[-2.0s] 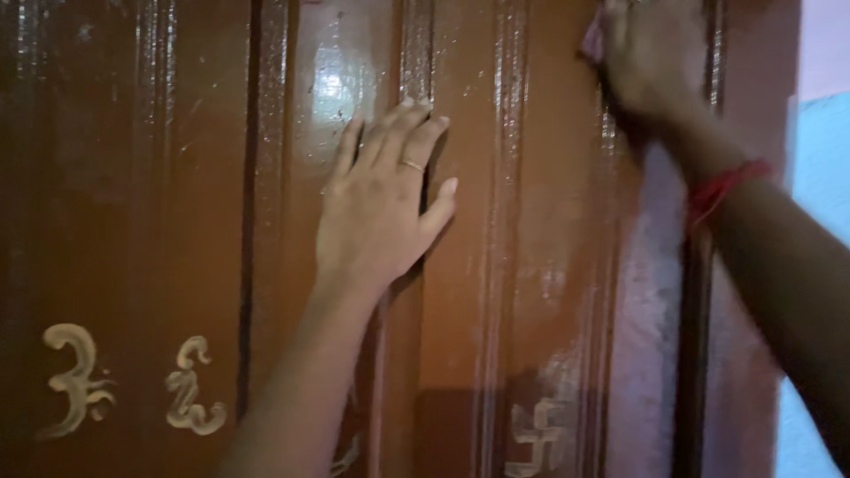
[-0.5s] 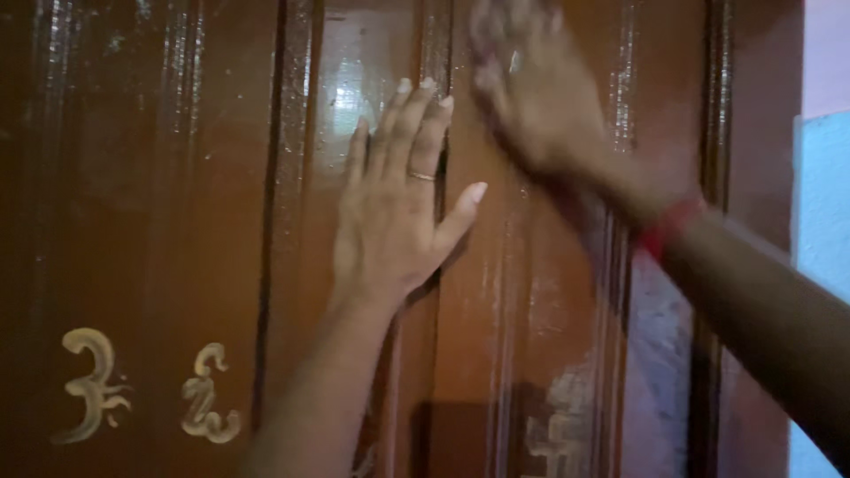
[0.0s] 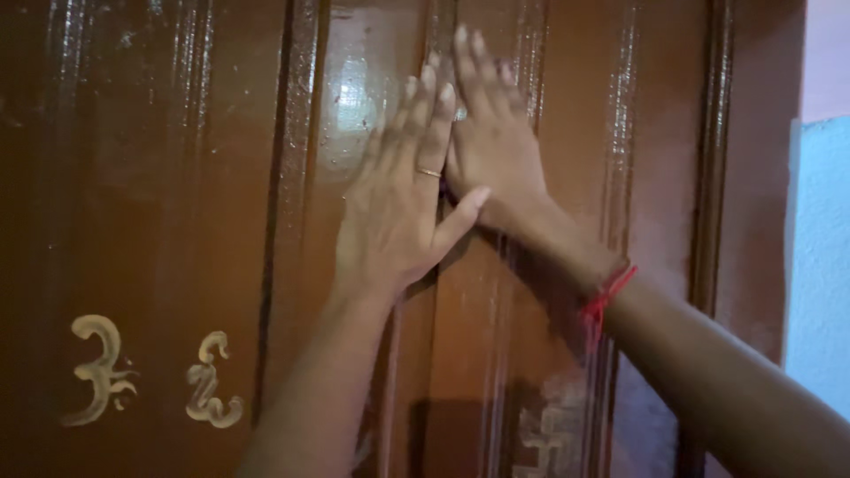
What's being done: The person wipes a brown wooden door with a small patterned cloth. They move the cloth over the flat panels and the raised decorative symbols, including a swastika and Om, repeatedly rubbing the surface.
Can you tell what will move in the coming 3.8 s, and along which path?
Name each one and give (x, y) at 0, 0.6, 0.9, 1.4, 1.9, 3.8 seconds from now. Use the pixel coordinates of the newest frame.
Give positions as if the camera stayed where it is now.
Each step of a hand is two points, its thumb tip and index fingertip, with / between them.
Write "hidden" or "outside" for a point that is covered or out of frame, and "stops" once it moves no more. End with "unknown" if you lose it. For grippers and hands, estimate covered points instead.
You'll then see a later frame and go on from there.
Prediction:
small pink patterned cloth: (458, 153) (490, 182) (473, 158) (486, 56) (468, 363) hidden
left hand: (490, 187)/(441, 89) (467, 198)/(482, 142) (530, 184)/(487, 122) (535, 87)/(510, 15) (521, 417)/(502, 332) (596, 61)/(577, 81)
right hand: (441, 120)/(440, 53) (574, 154)/(579, 97) (577, 155)/(583, 99) (583, 150)/(587, 97) (586, 155)/(588, 105) (651, 166)/(642, 118)

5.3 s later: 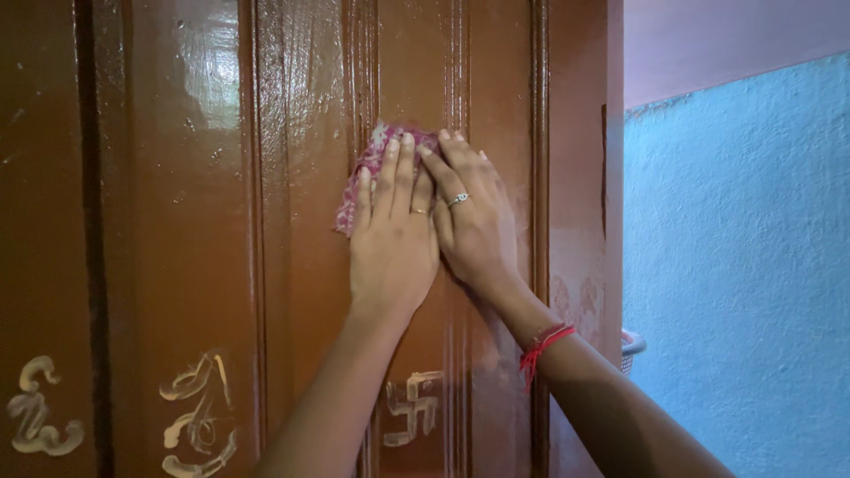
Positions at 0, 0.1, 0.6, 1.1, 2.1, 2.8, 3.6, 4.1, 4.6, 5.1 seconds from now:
small pink patterned cloth: (388, 175) (385, 182) (306, 187) (169, 161) hidden (206, 263) (183, 364) (216, 355) (112, 320) (197, 236)
left hand: (432, 206)/(421, 154) (432, 216)/(418, 161) (349, 226)/(323, 165) (216, 183)/(150, 133) (257, 11)/(243, 44) (270, 294)/(217, 227) (195, 405)/(209, 361) (239, 377)/(259, 347) (158, 346)/(112, 235) (89, 318)/(94, 238)
right hand: (441, 195)/(430, 149) (440, 194)/(429, 151) (443, 189)/(431, 150) (443, 189)/(432, 149) (448, 188)/(433, 157) (278, 205)/(265, 144) (163, 334)/(138, 277) (225, 309)/(195, 257) (117, 347)/(89, 280) (156, 195)/(164, 125)

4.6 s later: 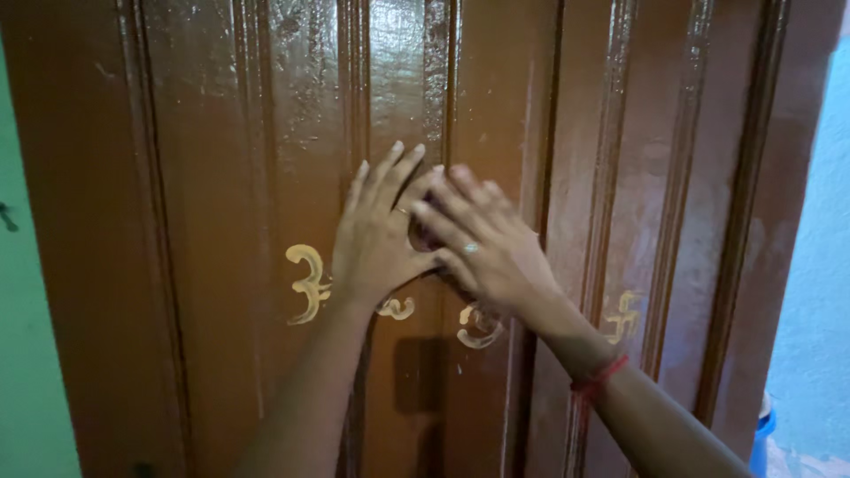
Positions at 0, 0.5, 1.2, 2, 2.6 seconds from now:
small pink patterned cloth: (438, 226) (476, 167) (428, 200) (438, 232) (452, 113)
left hand: (454, 249)/(433, 163) (416, 225)/(427, 165) (420, 212)/(415, 177) (413, 201)/(413, 158) (410, 203)/(412, 151)
right hand: (438, 246)/(426, 196) (453, 133)/(461, 76) (432, 214)/(442, 149) (431, 255)/(434, 203) (444, 81)/(451, 26)

